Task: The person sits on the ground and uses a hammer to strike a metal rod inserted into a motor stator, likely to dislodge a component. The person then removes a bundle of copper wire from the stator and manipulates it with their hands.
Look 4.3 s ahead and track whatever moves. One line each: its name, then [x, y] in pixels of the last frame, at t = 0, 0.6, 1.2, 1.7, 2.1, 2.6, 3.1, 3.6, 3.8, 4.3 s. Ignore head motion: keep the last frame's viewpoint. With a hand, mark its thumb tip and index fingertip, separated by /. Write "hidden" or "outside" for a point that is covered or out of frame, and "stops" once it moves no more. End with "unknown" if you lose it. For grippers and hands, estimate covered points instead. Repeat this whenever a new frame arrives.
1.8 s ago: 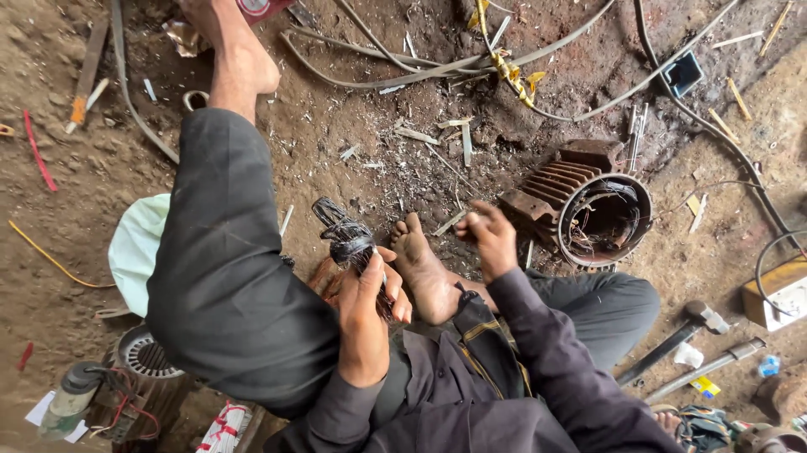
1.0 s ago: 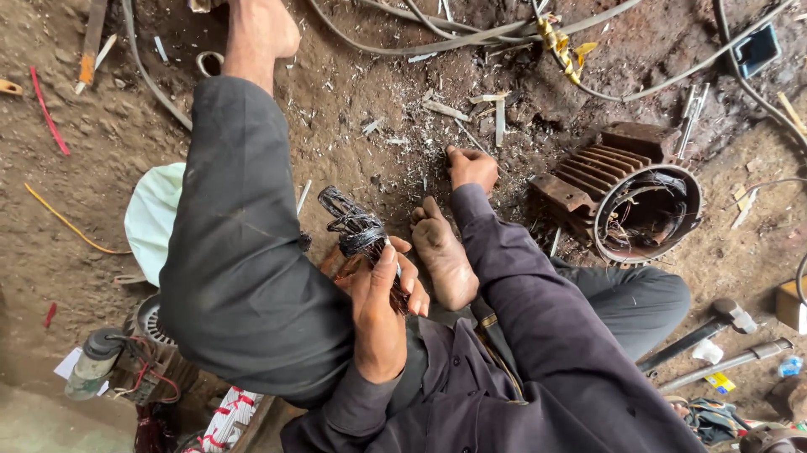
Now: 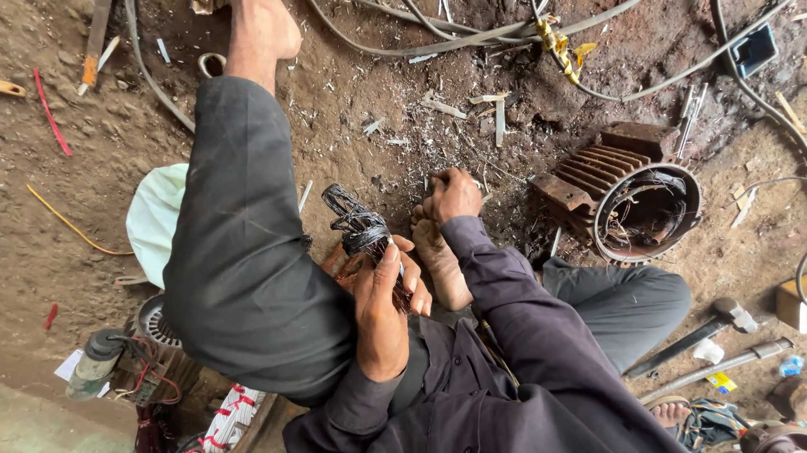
dark bundle of burnt copper wire: [366, 237] [437, 256] [439, 210] [439, 305] [464, 373] [435, 420] [479, 386] [481, 356] [480, 361] [462, 340]
left hand: [386, 248]/[409, 246] [369, 126]/[374, 116] [466, 235]/[482, 218] [400, 395]/[396, 270] [466, 367]/[454, 325] [446, 448]/[442, 405] [451, 400]/[458, 373] [476, 398]/[474, 333] [476, 383]/[483, 351] [466, 348]/[465, 322]
right hand: [436, 177]/[443, 179] [459, 242]/[457, 238] [433, 237]/[431, 227] [469, 336]/[468, 330] [484, 414]/[480, 402] outside/[475, 444] [604, 377]/[596, 370] [503, 365]/[493, 354] [498, 373]/[487, 360] [493, 373]/[493, 357]

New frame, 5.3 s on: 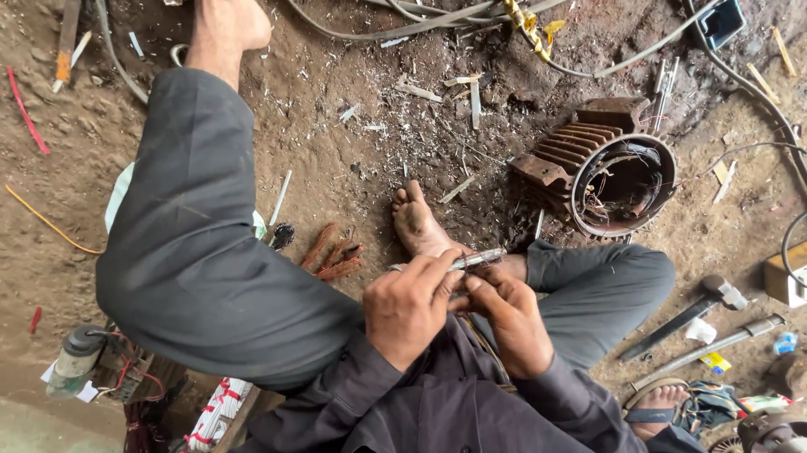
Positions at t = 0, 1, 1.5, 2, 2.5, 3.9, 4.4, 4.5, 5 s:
dark bundle of burnt copper wire: [464, 263] [479, 293] [482, 266] [528, 324] [567, 319] [439, 355] [376, 430] [360, 444] outside
left hand: [452, 275]/[453, 251] [483, 325]/[478, 272] [465, 290]/[451, 258] [514, 351]/[538, 332] [549, 332]/[520, 318] [424, 399]/[432, 366] [357, 451]/[396, 437] [345, 445]/[391, 432] [337, 437]/[388, 423]
right hand: [476, 283]/[459, 271] [483, 308]/[475, 283] [471, 280]/[501, 236] [532, 344]/[538, 281] [565, 325]/[582, 290] [549, 345]/[447, 280] [417, 428]/[407, 365] outside/[401, 397] outside/[392, 439]

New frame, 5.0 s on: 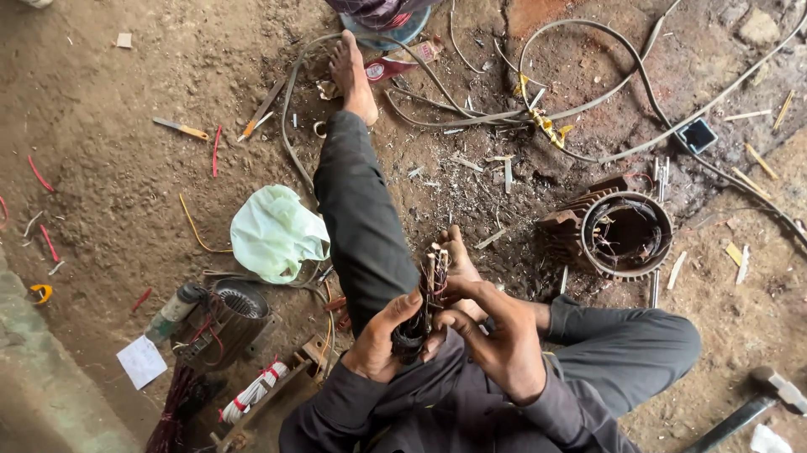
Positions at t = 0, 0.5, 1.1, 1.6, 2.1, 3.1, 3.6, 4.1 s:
dark bundle of burnt copper wire: [422, 306] [438, 292] [428, 328] [420, 323] [451, 312] [462, 259] [468, 277] [290, 286]
left hand: [410, 289]/[441, 304] [421, 304]/[458, 308] [415, 338]/[438, 330] [408, 327]/[447, 327] [435, 318]/[457, 310] [464, 289]/[465, 259] [462, 302]/[454, 271] [317, 301]/[320, 285]
right hand: [442, 319]/[447, 276] [457, 303]/[460, 286] [453, 339]/[439, 344] [441, 338]/[443, 296] [471, 310]/[468, 293] [479, 278]/[486, 255] [491, 265]/[482, 265] [562, 265]/[550, 262]

